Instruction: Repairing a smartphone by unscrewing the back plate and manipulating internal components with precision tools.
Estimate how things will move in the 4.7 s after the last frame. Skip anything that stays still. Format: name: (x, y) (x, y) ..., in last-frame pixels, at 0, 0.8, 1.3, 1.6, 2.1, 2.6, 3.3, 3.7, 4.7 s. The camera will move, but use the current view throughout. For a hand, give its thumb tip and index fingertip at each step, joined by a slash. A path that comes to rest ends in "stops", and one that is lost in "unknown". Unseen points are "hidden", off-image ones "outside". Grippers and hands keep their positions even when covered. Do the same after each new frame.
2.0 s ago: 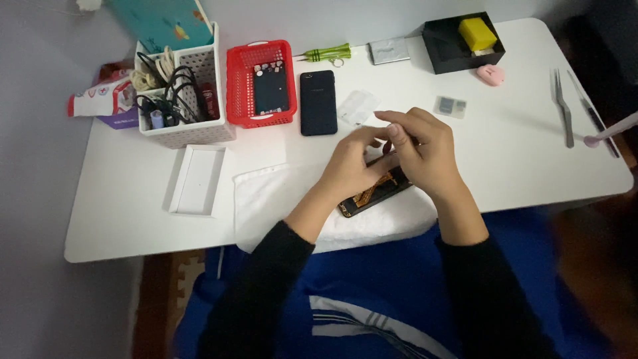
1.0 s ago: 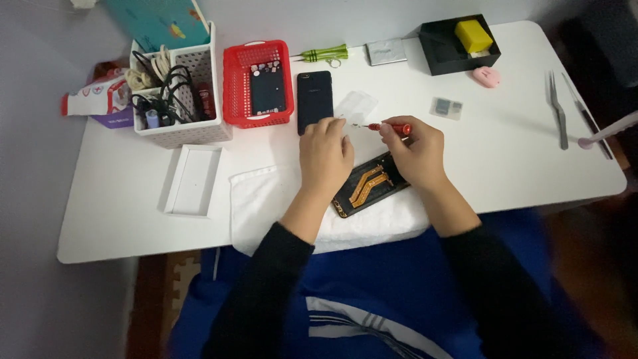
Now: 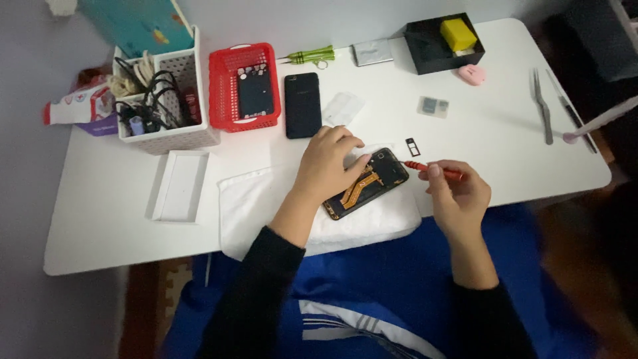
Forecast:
red precision screwdriver: (433, 170) (442, 178) (444, 178) (441, 179) (440, 179) (441, 178) (443, 168) (442, 168) (417, 139)
left hand: (366, 157)/(361, 148) (365, 156)/(361, 150) (371, 157)/(360, 151) (371, 155)/(360, 151) (371, 156)/(359, 151) (370, 156)/(360, 152) (370, 158)/(360, 152) (371, 158)/(361, 152) (396, 171)/(391, 154)
right hand: (429, 165)/(431, 168) (441, 172)/(443, 175) (443, 174)/(443, 177) (438, 175)/(440, 178) (437, 174)/(437, 178) (436, 173)/(436, 177) (442, 161)/(440, 166) (439, 160)/(438, 166) (405, 146)/(418, 150)

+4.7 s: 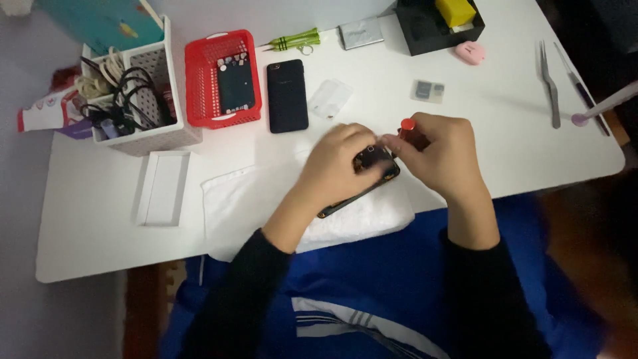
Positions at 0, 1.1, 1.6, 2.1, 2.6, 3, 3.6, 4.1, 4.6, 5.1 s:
red precision screwdriver: (406, 130) (395, 138) (403, 132) (405, 132) (405, 129) (405, 127) (372, 117) (358, 125) stops
opened smartphone with orange flex cables: (359, 182) (349, 176) (352, 175) (352, 175) (353, 172) (355, 176) (351, 176) (342, 183) (338, 181) (336, 180)
left hand: (384, 165)/(379, 147) (404, 158)/(395, 132) (401, 156)/(397, 143) (402, 156)/(401, 147) (407, 153)/(412, 128) (410, 155)/(406, 131) (341, 212)/(312, 158) (340, 213)/(310, 158) (335, 213)/(308, 160) (333, 211)/(307, 160)
right hand: (393, 137)/(407, 141) (389, 133)/(389, 125) (396, 127)/(397, 118) (400, 128)/(400, 122) (401, 127)/(398, 120) (400, 124)/(398, 120) (376, 117)/(370, 112) (359, 127)/(354, 119) (358, 124)/(352, 120) (362, 122)/(358, 118)

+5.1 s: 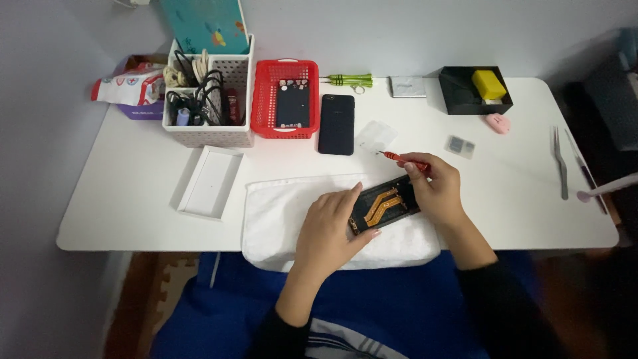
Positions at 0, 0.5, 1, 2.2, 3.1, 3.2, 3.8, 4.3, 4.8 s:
red precision screwdriver: (404, 161) (407, 162) (411, 164) (489, 192) (489, 191) (488, 192) (485, 193) stops
left hand: (377, 231)/(360, 181) (377, 232)/(361, 184) (377, 232)/(361, 186) (368, 227)/(357, 180) (358, 217)/(356, 182) stops
right hand: (407, 160)/(403, 156) (411, 164)/(408, 159) (415, 162)/(411, 159) (513, 189)/(493, 192) (516, 186)/(493, 192) (515, 187)/(493, 192) (513, 188)/(492, 194) (510, 187)/(490, 195) (507, 188)/(486, 193)

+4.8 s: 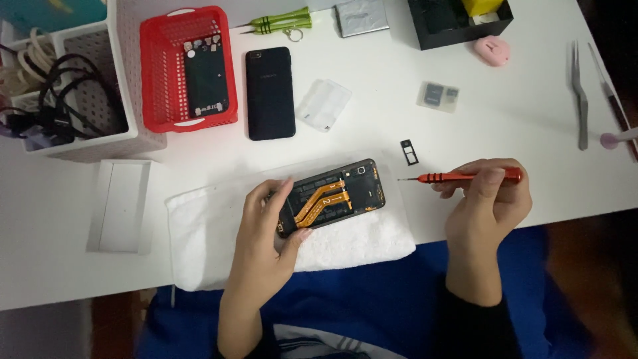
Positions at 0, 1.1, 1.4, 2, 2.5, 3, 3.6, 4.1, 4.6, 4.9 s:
red precision screwdriver: (463, 177) (407, 192) (404, 193) (403, 190) stops
left hand: (303, 228)/(290, 179) (306, 226)/(297, 182) (307, 227)/(298, 181) (314, 227)/(299, 179) (316, 228)/(301, 181) (317, 228)/(302, 181) (316, 227)/(301, 182) (350, 223)/(335, 179) (360, 217)/(352, 177) (356, 216)/(351, 177)
right hand: (497, 170)/(470, 171) (423, 191)/(410, 187) (416, 188)/(407, 186) (415, 189)/(406, 185) (405, 193)/(399, 186) stops

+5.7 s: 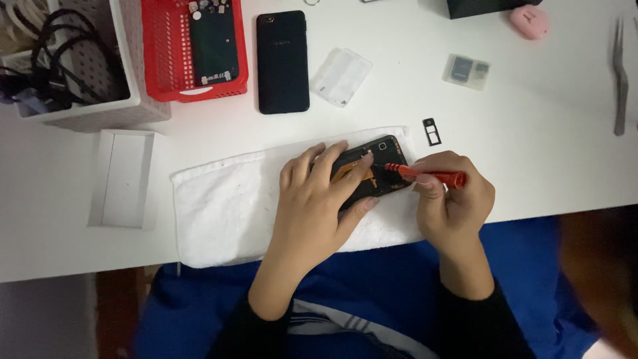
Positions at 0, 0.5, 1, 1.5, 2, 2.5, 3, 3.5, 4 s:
red precision screwdriver: (420, 175) (418, 174) (421, 174) (420, 173) (415, 168) (396, 137) (396, 139) (395, 140) (386, 150)
opened smartphone with orange flex cables: (357, 177) (357, 177) (358, 176) (358, 175) (359, 174) (357, 181) (352, 185) (357, 196) (352, 195)
left hand: (372, 198)/(369, 156) (372, 198)/(369, 157) (372, 196)/(366, 161) (371, 194)/(367, 160) (373, 195)/(369, 161) (368, 184)/(359, 143) (373, 154)/(378, 151) (388, 165)/(391, 144) (411, 177)/(394, 134)
right hand: (429, 174)/(419, 169) (427, 175)/(418, 168) (430, 176)/(422, 167) (427, 175)/(418, 169) (422, 161)/(415, 163) (377, 143)/(389, 148) (365, 135)/(369, 125) (385, 144)/(386, 112) (369, 146)/(368, 116)

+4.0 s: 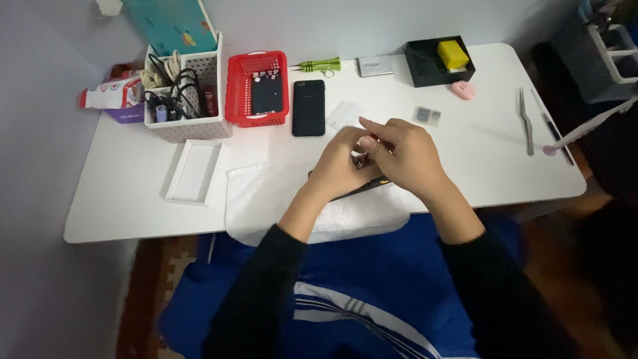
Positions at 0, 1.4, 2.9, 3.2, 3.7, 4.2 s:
red precision screwdriver: (375, 142) (373, 140) (393, 145) (432, 166) (422, 173) (426, 175)
left hand: (391, 162)/(380, 138) (379, 162)/(368, 131) (369, 184)/(374, 130) (365, 197)/(358, 142) (366, 195)/(362, 153) (363, 177)/(359, 134)
right hand: (364, 137)/(364, 123) (364, 136)/(361, 123) (423, 138)/(415, 121) (446, 177)/(452, 176) (436, 184)/(438, 184) (441, 187)/(447, 178)

